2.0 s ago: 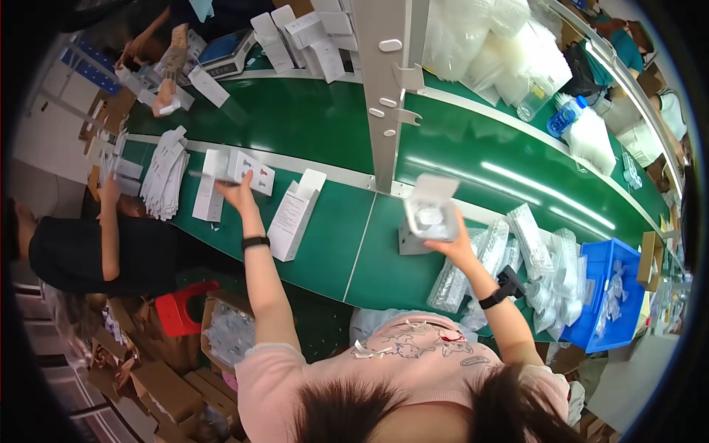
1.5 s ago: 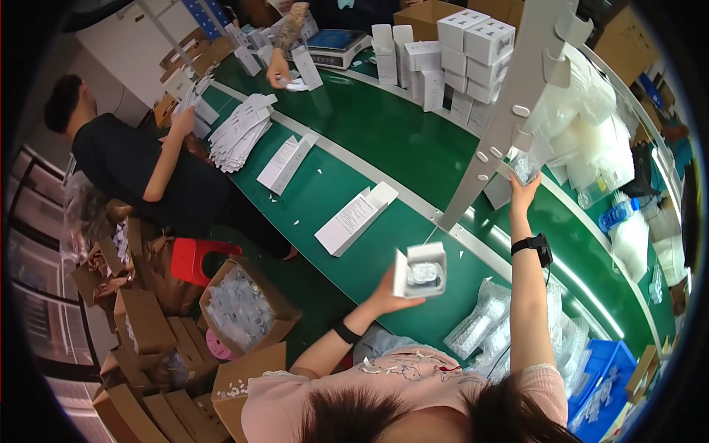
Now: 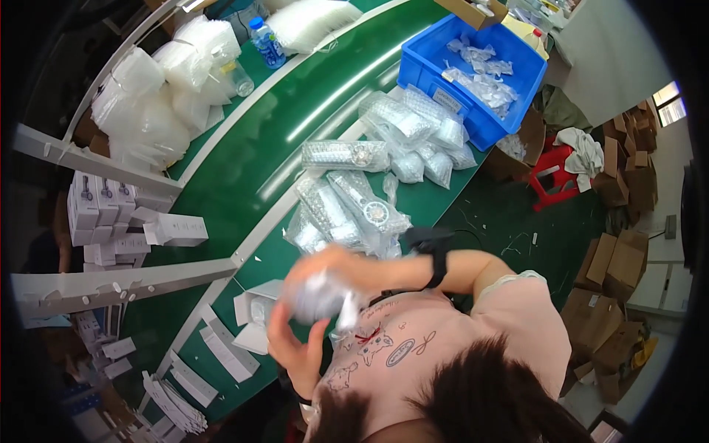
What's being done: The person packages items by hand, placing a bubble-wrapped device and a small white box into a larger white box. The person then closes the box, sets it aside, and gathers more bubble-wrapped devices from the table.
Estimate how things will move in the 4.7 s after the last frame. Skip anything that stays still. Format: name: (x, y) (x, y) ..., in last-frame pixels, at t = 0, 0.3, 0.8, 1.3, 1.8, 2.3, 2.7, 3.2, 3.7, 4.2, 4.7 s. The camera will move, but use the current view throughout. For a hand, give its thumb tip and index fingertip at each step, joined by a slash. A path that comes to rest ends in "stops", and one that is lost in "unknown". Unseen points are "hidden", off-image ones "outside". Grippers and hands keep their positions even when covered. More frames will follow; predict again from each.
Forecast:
white product box: (258, 311) (258, 311) (258, 311) (258, 311) (258, 311) (280, 319) (271, 315) (279, 303) (291, 299) (289, 293) (294, 294)
small plastic accessory bag: (321, 297) (519, 44) hidden hidden hidden hidden hidden hidden hidden hidden hidden
small bagged white box: (390, 186) (390, 186) (395, 200) (376, 202) (266, 297) (277, 294) (277, 298) (264, 352) (297, 383) (312, 398) (301, 379)
left hand: (314, 322)/(281, 306) (321, 297)/(307, 280) (299, 310)/(291, 298) (249, 340)/(240, 337) (296, 335)/(267, 335) (291, 332)/(264, 339) (254, 330)/(229, 326) (278, 323)/(276, 326) (290, 323)/(290, 327) stops
right hand: (311, 297)/(294, 284) (517, 51)/(529, 42) (404, 205)/(397, 197) (398, 159)/(385, 164) (281, 267)/(269, 251) (289, 267)/(282, 260) (292, 264)/(284, 255) (289, 306)/(280, 315) (316, 318)/(303, 335) (315, 334)/(305, 341) (323, 332)/(304, 335)

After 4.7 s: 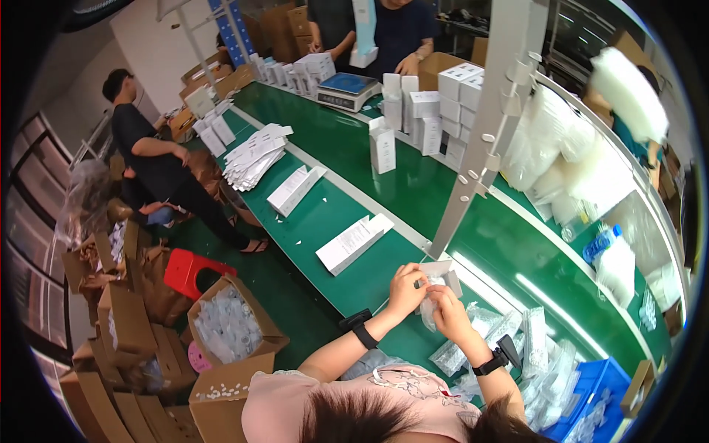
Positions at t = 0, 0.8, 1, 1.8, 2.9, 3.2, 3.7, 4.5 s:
white product box: (439, 286) (436, 274) (439, 271) (545, 229) (486, 189) stops
white product box: (352, 244) (352, 244) (352, 244) (396, 313) (477, 267) (435, 246) (322, 173) hidden
small bagged white box: (432, 305) (442, 274) (450, 270) (557, 229) (542, 216) hidden hidden hidden
bubble-wrapped device: (535, 338) (535, 338) (535, 338) hidden (563, 272) (530, 307) (526, 316) (496, 328)
left hand: (428, 285)/(424, 282) (425, 280)/(421, 277) (412, 264)/(412, 255) (402, 312)/(398, 282) (465, 288)/(469, 259) (436, 260)/(420, 233) (345, 204)/(323, 191) (412, 356)/(426, 322)
right hand: (430, 315)/(430, 300) (415, 311)/(427, 294) (422, 312)/(432, 294) (531, 243)/(541, 237) (572, 278)/(587, 266) (553, 303)/(556, 293) (550, 315)/(551, 306) (515, 326)/(516, 314)

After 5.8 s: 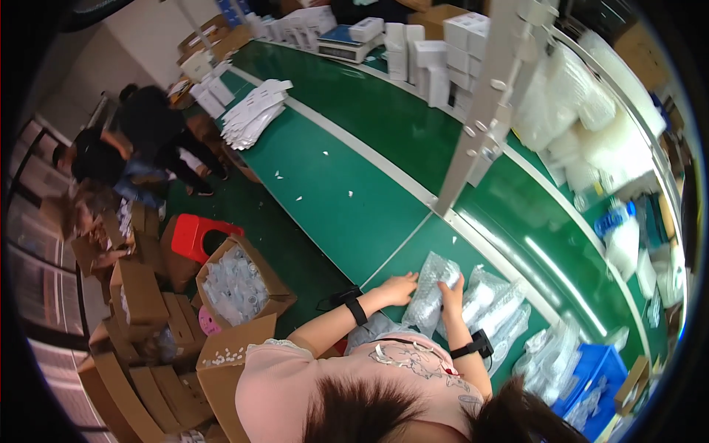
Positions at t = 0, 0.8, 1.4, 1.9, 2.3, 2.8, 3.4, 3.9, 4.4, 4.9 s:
bubble-wrapped device: (430, 293) (477, 279) (476, 268) (510, 261) (510, 261) (510, 261) (510, 261) (510, 261) (510, 261) (488, 281)
bubble-wrapped device: (507, 332) (507, 332) (507, 332) (525, 303) (516, 287) (526, 275) (538, 293) (538, 293) (538, 293) (517, 312)
bubble-wrapped device: (483, 301) (483, 301) (483, 301) (483, 301) (483, 301) (483, 301) (483, 301) (483, 301) (489, 296) (494, 290)
small bagged white accessories: (491, 328) (491, 328) (491, 328) (491, 328) (483, 319) (482, 307) (515, 333) (537, 359) (547, 356) (543, 341)
left hand: (407, 304)/(417, 290) (441, 290)/(450, 254) (450, 268)/(457, 238) (490, 310)/(518, 311) (481, 288)/(499, 290) (486, 272)/(500, 265) (459, 298)/(464, 298) (539, 316)/(545, 310) (519, 281)/(525, 255) (480, 282)/(481, 250)
right hand: (438, 281)/(456, 268) (489, 296)/(493, 286) (518, 327)/(530, 316) (523, 308)/(525, 298) (473, 326)/(479, 322) (472, 317)/(474, 304) (505, 344)/(513, 329) (522, 369)/(537, 358) (537, 363)/(549, 352) (536, 348)/(548, 336)

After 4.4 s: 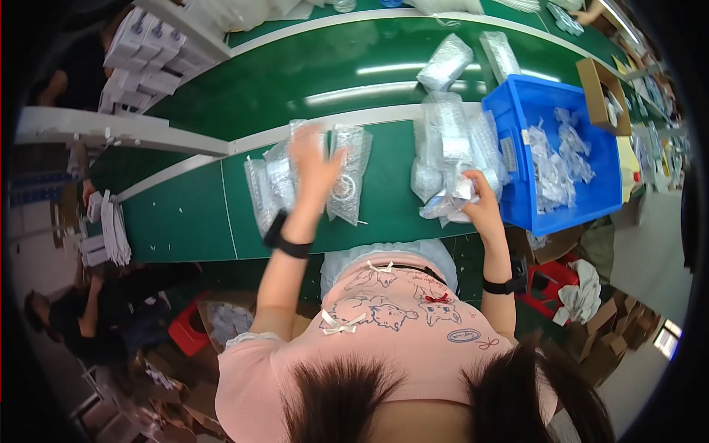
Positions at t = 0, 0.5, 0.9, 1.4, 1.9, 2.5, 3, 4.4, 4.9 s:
bubble-wrapped device: (279, 179) (326, 176) (372, 193) (362, 172) (351, 151) hidden hidden hidden hidden
bubble-wrapped device: (348, 172) (385, 171) (424, 206) (418, 163) (418, 163) (418, 163) (418, 163) hidden hidden
bubble-wrapped device: (337, 162) (354, 167) (370, 161) (389, 154) (389, 154) (389, 154) (389, 154) hidden hidden
bubble-wrapped device: (260, 194) (311, 204) (361, 218) (343, 176) stops
small bagged white accessories: (451, 195) (431, 181) (392, 161) (283, 179) (298, 160) (299, 159) (299, 159) hidden hidden
bubble-wrapped device: (445, 63) (445, 63) (445, 63) (445, 63) (445, 63) (423, 56) (449, 45) hidden hidden
bubble-wrapped device: (500, 55) (500, 55) (500, 55) (500, 55) (500, 55) (500, 55) (516, 40) hidden hidden
bunch of bagged small white boxes: hidden hidden hidden hidden (559, 145) (529, 140) (528, 124) (293, 182) (293, 173)
left hand: (344, 151)/(320, 126) (330, 177)/(306, 151) (377, 175)/(363, 147) (271, 184)/(269, 178) (312, 144)/(300, 127) (386, 82)/(367, 58) (430, 66)/(417, 65) (259, 179)/(257, 176) (247, 183)/(242, 182)
right hand: (457, 202)/(461, 178) (439, 188)/(441, 165) (402, 173)/(396, 144) (290, 198)/(279, 168) (531, 156)/(547, 131) (517, 186)/(524, 152) (521, 146)/(529, 129) (294, 204)/(289, 167) (387, 224)/(346, 178)

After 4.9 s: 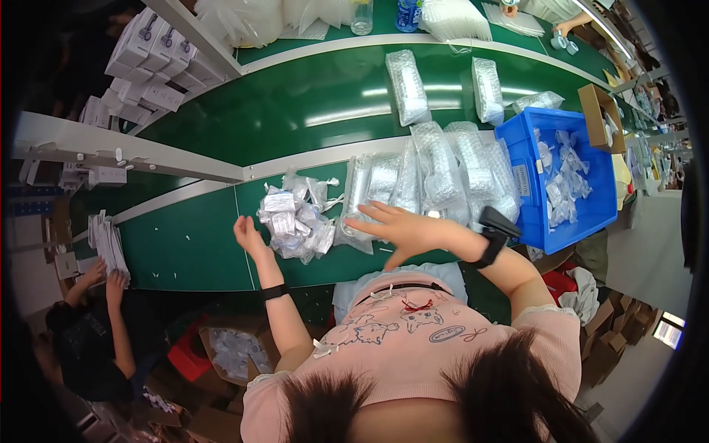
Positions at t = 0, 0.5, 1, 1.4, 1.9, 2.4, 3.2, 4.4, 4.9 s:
white product box: hidden hidden hidden hidden hidden hidden (151, 258) (201, 244) (167, 249)
bunch of bagged small white boxes: (297, 216) (289, 238) (282, 215) (295, 217) (295, 217) (295, 217) (296, 223) hidden hidden
bunch of bagged small white boxes: (563, 183) (563, 183) (563, 183) (563, 183) (551, 168) (557, 185) (573, 177) (341, 219) (341, 219)
bubble-wrapped device: (408, 89) (408, 89) (408, 89) (408, 89) (408, 89) (408, 89) (408, 89) (408, 89) (326, 103)
left hand: (249, 216)/(244, 214) (292, 222)/(266, 213) (273, 209)/(257, 194) (259, 214)/(243, 205) (266, 244)/(247, 241) (283, 235)/(263, 230) (293, 221)/(271, 207) (258, 276)/(209, 233) (237, 259)/(212, 228)
right hand: (391, 265)/(350, 222) (450, 192)/(434, 172) (427, 211)/(415, 194) (556, 162)/(566, 151) (508, 157)/(511, 135) (517, 175)/(518, 158) (577, 170)/(578, 144) (232, 275)/(253, 199) (266, 107)/(279, 78)

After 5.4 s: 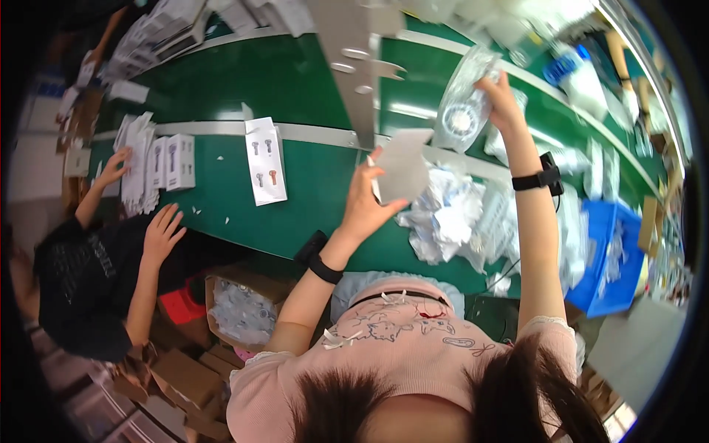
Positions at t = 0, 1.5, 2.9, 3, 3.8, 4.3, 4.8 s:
white product box: (401, 168) (374, 223) (386, 231) (388, 231) (384, 209) (386, 230) (476, 150)
bubble-wrapped device: (465, 100) (393, 210) hidden hidden (395, 200) (394, 213) (455, 153)
bubble-wrapped device: (529, 133) (529, 133) (529, 133) (529, 133) (532, 129) (559, 168) (557, 149)
left hand: (404, 207)/(386, 177) (385, 217)/(378, 210) (382, 214)/(371, 211) (383, 213)/(372, 210) (400, 235)/(357, 178) (403, 240)/(356, 185) (464, 186)/(416, 113)
right hand: (473, 82)/(482, 64) (466, 229)/(472, 222) (419, 118)/(421, 98) (412, 117)/(413, 97) (517, 163)/(516, 143) (545, 178)/(546, 172) (461, 195)/(467, 126)

